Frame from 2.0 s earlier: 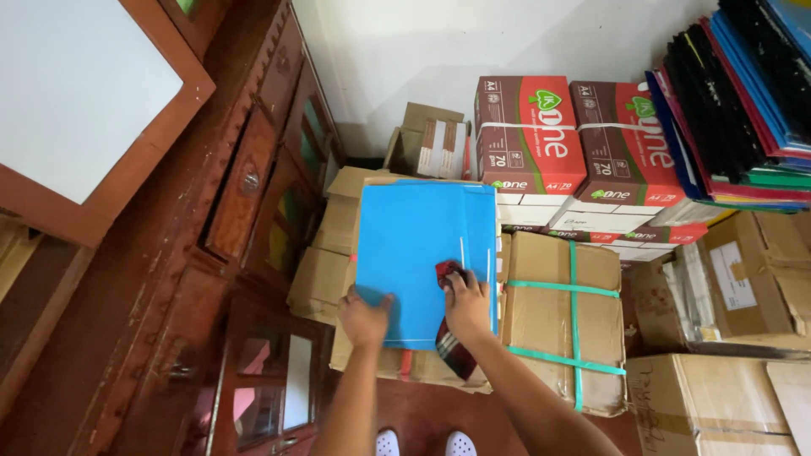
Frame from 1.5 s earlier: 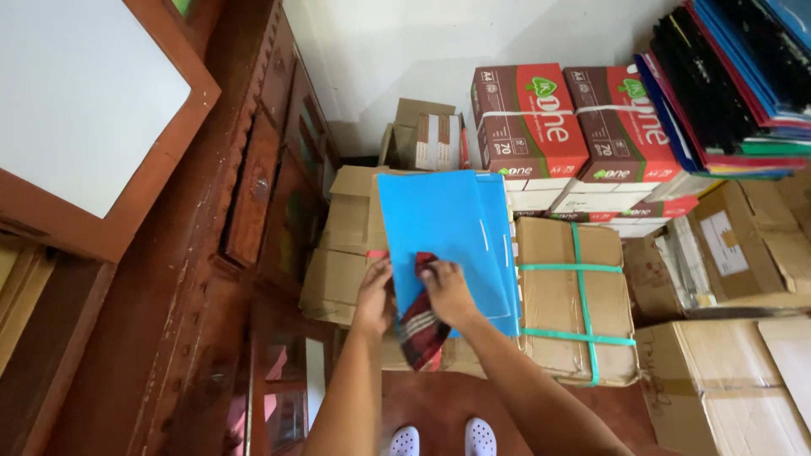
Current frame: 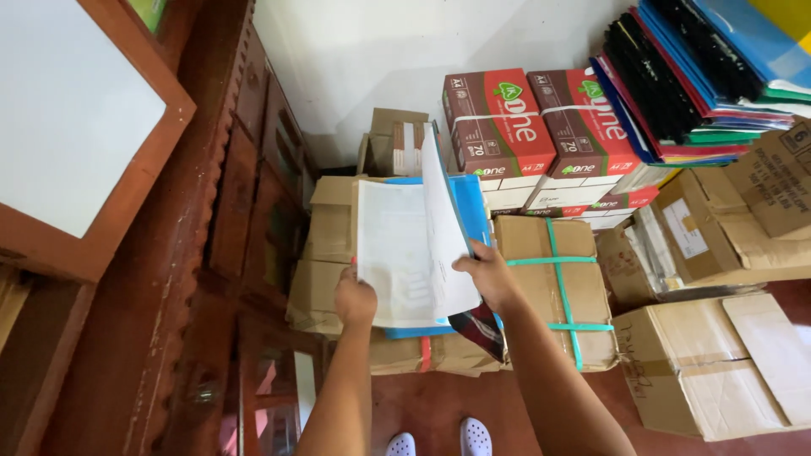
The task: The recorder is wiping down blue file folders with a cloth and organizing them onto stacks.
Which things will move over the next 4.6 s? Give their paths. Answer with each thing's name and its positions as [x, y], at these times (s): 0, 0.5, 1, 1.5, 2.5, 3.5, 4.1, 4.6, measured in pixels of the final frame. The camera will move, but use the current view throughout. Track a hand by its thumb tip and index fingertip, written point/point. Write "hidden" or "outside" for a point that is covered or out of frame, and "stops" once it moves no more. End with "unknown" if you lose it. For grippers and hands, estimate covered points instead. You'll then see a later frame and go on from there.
red plaid cloth: [478, 326] [556, 324] [564, 333] [490, 240] [399, 206] [423, 252] [469, 283] [476, 280]
blue file folder with red fastener: [424, 251] [456, 248] [444, 253] stops
left hand: [360, 283]/[358, 271] [456, 267]/[445, 241] [464, 280]/[453, 250] [460, 284]/[418, 246] [408, 277]/[384, 258] [349, 294]/[347, 290] [425, 261]/[423, 243] [454, 253]/[440, 237]
right hand: [456, 268]/[456, 245] [544, 265]/[540, 244] [549, 285]/[544, 269] [488, 224]/[485, 194] [391, 217]/[399, 189] [409, 262]/[427, 237] [464, 295]/[472, 266] [478, 274]/[469, 264]

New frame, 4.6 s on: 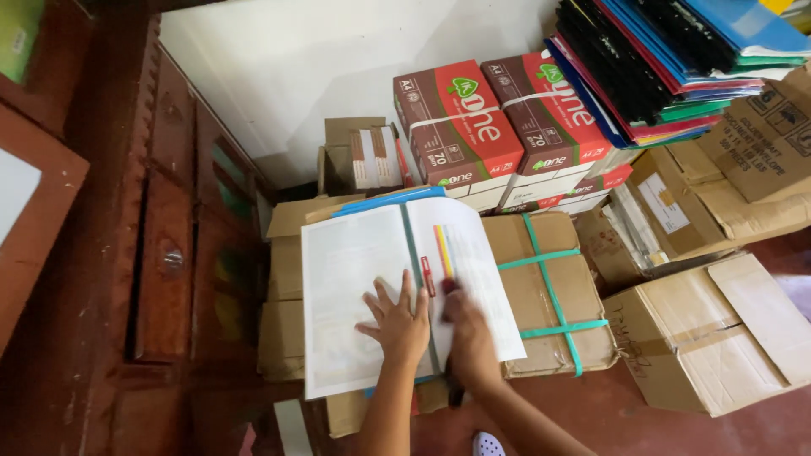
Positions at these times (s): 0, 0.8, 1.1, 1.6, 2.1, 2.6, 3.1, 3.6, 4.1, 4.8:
red plaid cloth: [452, 323] [512, 318] [489, 309] [427, 273] [388, 223] [479, 301] [522, 305] [374, 366] [416, 323] [445, 326]
blue file folder with red fastener: [418, 289] [414, 284] [376, 295] [367, 299] [367, 299] [366, 299] [411, 298] [397, 295] [384, 311] [395, 293]
left hand: [424, 293]/[407, 273] [439, 297]/[441, 265] [408, 300]/[393, 275] [404, 298]/[386, 273] [407, 297]/[385, 271] [409, 299]/[388, 275] [450, 311]/[434, 278] [341, 285]/[369, 274] [358, 325]/[329, 306] [360, 324]/[332, 293]
right hand: [453, 316]/[442, 304] [497, 290]/[498, 284] [481, 284]/[487, 258] [442, 296]/[419, 270] [387, 239]/[376, 217] [476, 284]/[483, 258] [515, 275]/[519, 255] [368, 337]/[364, 298] [408, 319]/[427, 285] [436, 307]/[445, 282]

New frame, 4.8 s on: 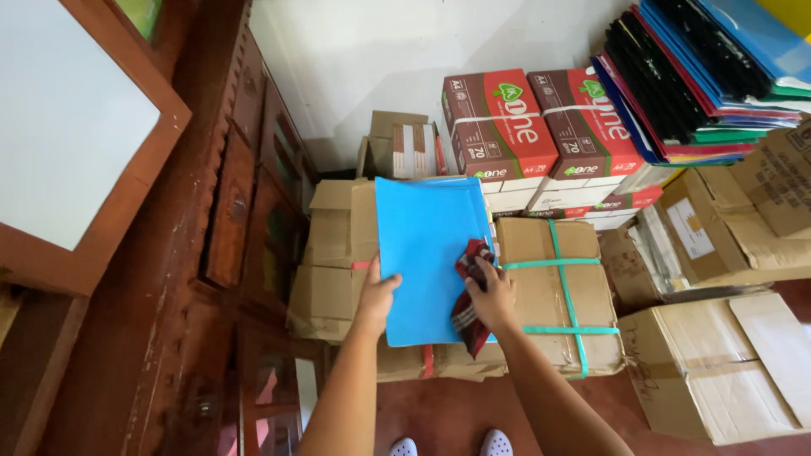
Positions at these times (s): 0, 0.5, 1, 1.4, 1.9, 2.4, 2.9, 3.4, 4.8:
red plaid cloth: [471, 298] [522, 292] [604, 273] [628, 242] [689, 167] outside [805, 70] [757, 69] [755, 144]
blue file folder with red fastener: [432, 261] [463, 264] [543, 242] [567, 207] [621, 125] [760, 64] [762, 45] [722, 41] [735, 40]
left hand: [402, 277]/[379, 251] [429, 280]/[408, 256] [511, 265]/[470, 228] [548, 233]/[509, 196] [600, 164]/[577, 127] [740, 117]/[708, 68] [751, 72]/[720, 35] [710, 61]/[690, 32] [673, 145]/[652, 114]
right hand: [466, 279]/[476, 260] [515, 274]/[517, 242] [603, 259]/[606, 221] [627, 226]/[627, 187] [686, 157]/[694, 114] outside [810, 58]/outside [755, 60]/[760, 39] [746, 138]/[751, 120]

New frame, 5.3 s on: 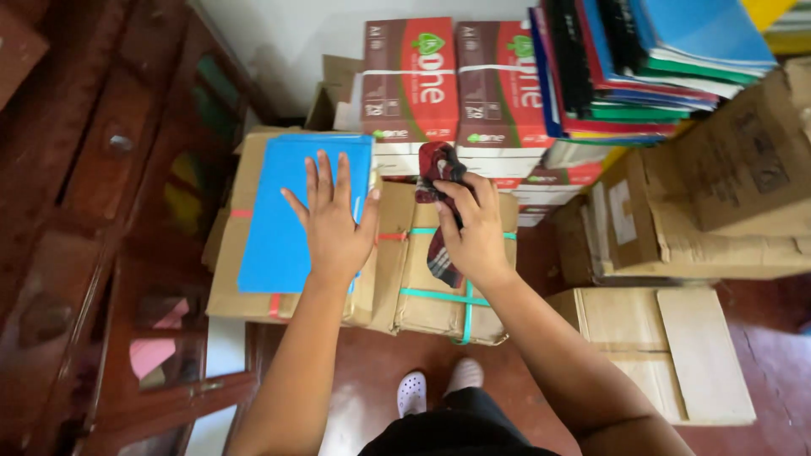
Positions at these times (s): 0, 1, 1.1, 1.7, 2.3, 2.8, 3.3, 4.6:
red plaid cloth: [441, 209] [290, 234] [290, 234] [346, 166] [348, 148] [339, 154] [328, 192] [297, 167]
left hand: [377, 195]/[346, 157] [295, 252]/[281, 220] [291, 244]/[284, 216] [277, 225]/[268, 201] [280, 225]/[271, 203] [278, 223]/[267, 200] [284, 226]/[277, 204] [268, 223]/[249, 201]
right hand: [437, 203]/[431, 183] [289, 223]/[286, 209] [289, 232]/[287, 219] [324, 175]/[348, 152] [325, 151]/[354, 133] [323, 159]/[340, 135] [310, 213]/[325, 183] [286, 180]/[291, 158]

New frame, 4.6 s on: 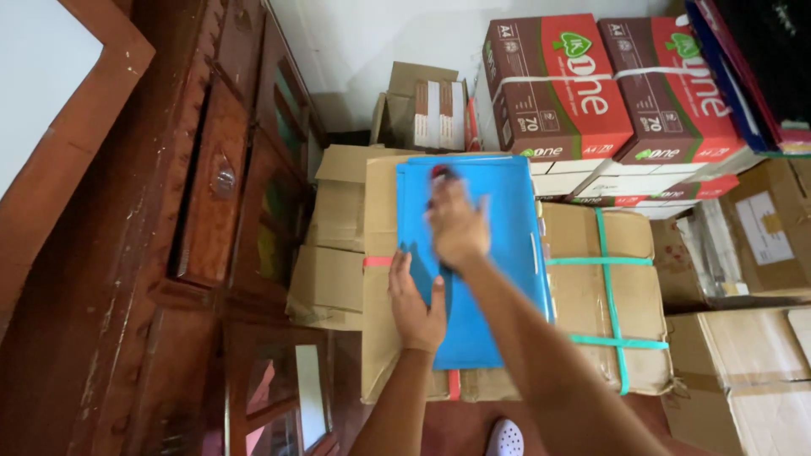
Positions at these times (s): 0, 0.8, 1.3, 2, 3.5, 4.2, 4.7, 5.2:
red plaid cloth: [442, 203] [468, 297] [403, 292] [453, 285] [486, 267] [444, 323] [441, 354] [448, 351]
left hand: [443, 280]/[411, 253] [443, 278]/[432, 263] [373, 271]/[389, 252] [411, 280]/[408, 258] [411, 281]/[397, 258] [397, 306]/[392, 285] [404, 311]/[409, 296] [419, 298]/[415, 299]
right hand: [431, 219]/[430, 192] [459, 331]/[463, 291] [389, 315]/[389, 278] [441, 304]/[442, 271] [464, 283]/[475, 244] [412, 342]/[433, 300] [408, 334]/[430, 291] [429, 308]/[433, 288]

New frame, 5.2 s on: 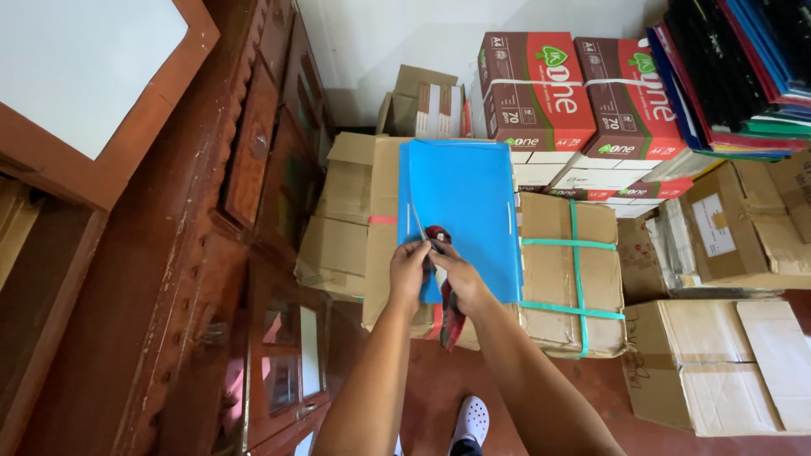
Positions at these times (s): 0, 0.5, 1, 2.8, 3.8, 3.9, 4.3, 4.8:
red plaid cloth: [446, 289] [443, 289] [444, 289] [446, 227] [431, 150] [453, 144] [451, 191] [400, 171]
left hand: [426, 242]/[422, 246] [414, 248]/[420, 245] [415, 261]/[423, 251] [421, 224]/[419, 210] [431, 236]/[416, 208] [432, 233]/[417, 206] [425, 228]/[418, 201] [386, 219]/[365, 205]
right hand: [433, 250]/[436, 240] [418, 256]/[432, 241] [423, 266]/[438, 244] [456, 251]/[452, 243] [417, 169]/[426, 163] [430, 149]/[451, 130] [425, 191]/[452, 169] [400, 186]/[388, 163]

